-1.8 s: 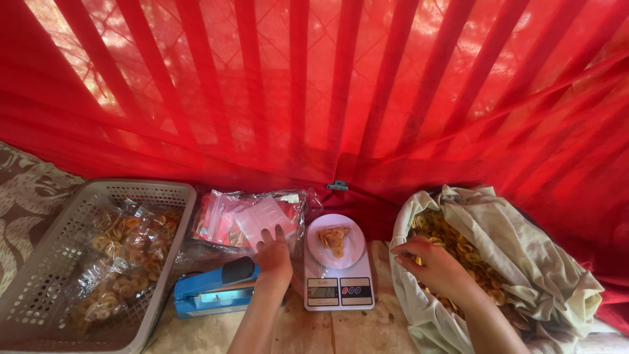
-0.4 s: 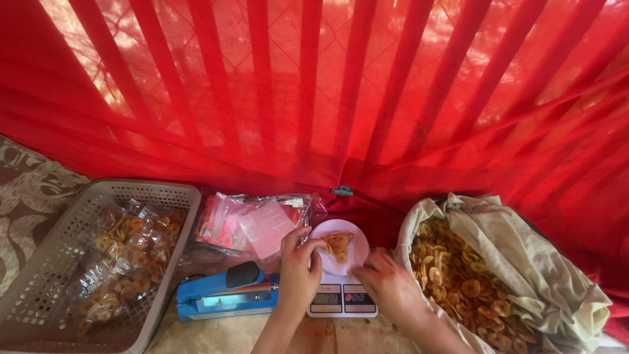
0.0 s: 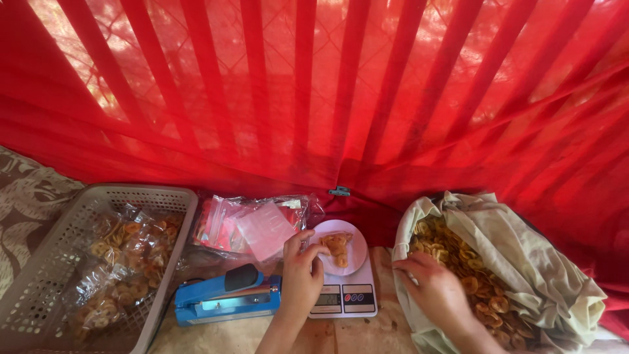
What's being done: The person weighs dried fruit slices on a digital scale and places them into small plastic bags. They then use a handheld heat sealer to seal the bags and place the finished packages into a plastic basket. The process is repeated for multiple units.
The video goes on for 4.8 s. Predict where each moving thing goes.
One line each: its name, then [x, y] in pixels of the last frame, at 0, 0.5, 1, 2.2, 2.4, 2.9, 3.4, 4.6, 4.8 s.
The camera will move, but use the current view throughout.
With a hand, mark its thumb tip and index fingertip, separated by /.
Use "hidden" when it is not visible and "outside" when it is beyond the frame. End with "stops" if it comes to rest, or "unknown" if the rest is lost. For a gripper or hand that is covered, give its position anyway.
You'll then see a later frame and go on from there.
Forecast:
small clear bag of dried fruit slices: [336, 248] [337, 245] [333, 242] [336, 248] [336, 248] [351, 254] [358, 269] [341, 245] [341, 250]
left hand: [316, 261]/[326, 252] [340, 285]/[350, 273] [341, 269]/[344, 254] [326, 275]/[337, 267] [330, 292]/[336, 283] [328, 260]/[328, 250] [329, 274]/[332, 269] [328, 243]/[334, 241] [326, 245]/[330, 245]
right hand: [401, 276]/[397, 267] [476, 288]/[470, 276] [455, 292]/[453, 286] [400, 282]/[395, 273] [373, 297]/[357, 274] [367, 253]/[376, 247] [385, 275]/[384, 268] [368, 237]/[353, 235] [358, 238]/[354, 239]

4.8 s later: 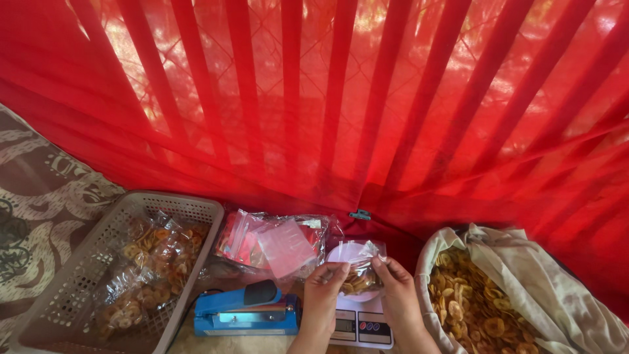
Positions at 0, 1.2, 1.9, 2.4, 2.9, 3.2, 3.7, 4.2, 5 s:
small clear bag of dried fruit slices: [359, 272] [353, 277] [358, 280] [363, 280] [363, 278] [369, 284] [363, 288] [354, 282] [355, 286]
left hand: [344, 265]/[349, 266] [338, 270]/[343, 270] [340, 269]/[344, 268] [334, 266]/[342, 261] [369, 294]/[360, 266] [358, 279]/[359, 277] [343, 271]/[353, 270] [330, 271]/[340, 270] [333, 275]/[343, 274]
right hand: [377, 261]/[373, 261] [359, 280]/[360, 262] [380, 270]/[375, 267] [387, 265]/[379, 264] [384, 266]/[378, 261] [388, 268]/[382, 265] [388, 272]/[378, 264] [377, 283]/[370, 275] [375, 274]/[367, 271]

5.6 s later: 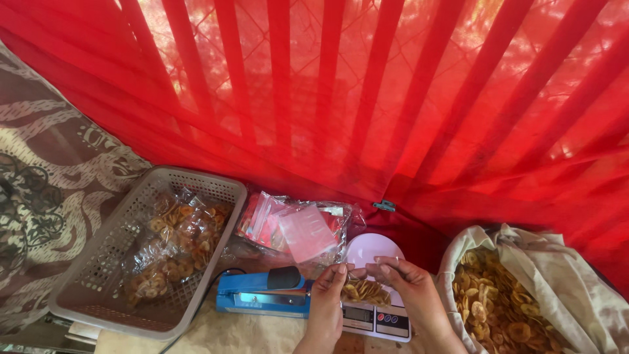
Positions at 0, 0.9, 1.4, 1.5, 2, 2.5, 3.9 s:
small clear bag of dried fruit slices: [366, 285] [365, 283] [283, 314] [274, 316] [264, 312] [269, 309] [264, 311]
blue heat sealer: [264, 294] [264, 294] [264, 294] [264, 294] [264, 294] [264, 294] [249, 301]
left hand: [342, 268]/[354, 269] [335, 269]/[343, 264] [283, 324]/[275, 307] [274, 324]/[265, 308] [270, 315]/[258, 303] [277, 314]/[256, 304] [277, 314]/[238, 304]
right hand: [384, 268]/[375, 261] [380, 262]/[368, 263] [283, 292]/[280, 277] [275, 296]/[270, 285] [290, 325]/[270, 309] [301, 328]/[286, 299] [282, 302]/[270, 282]

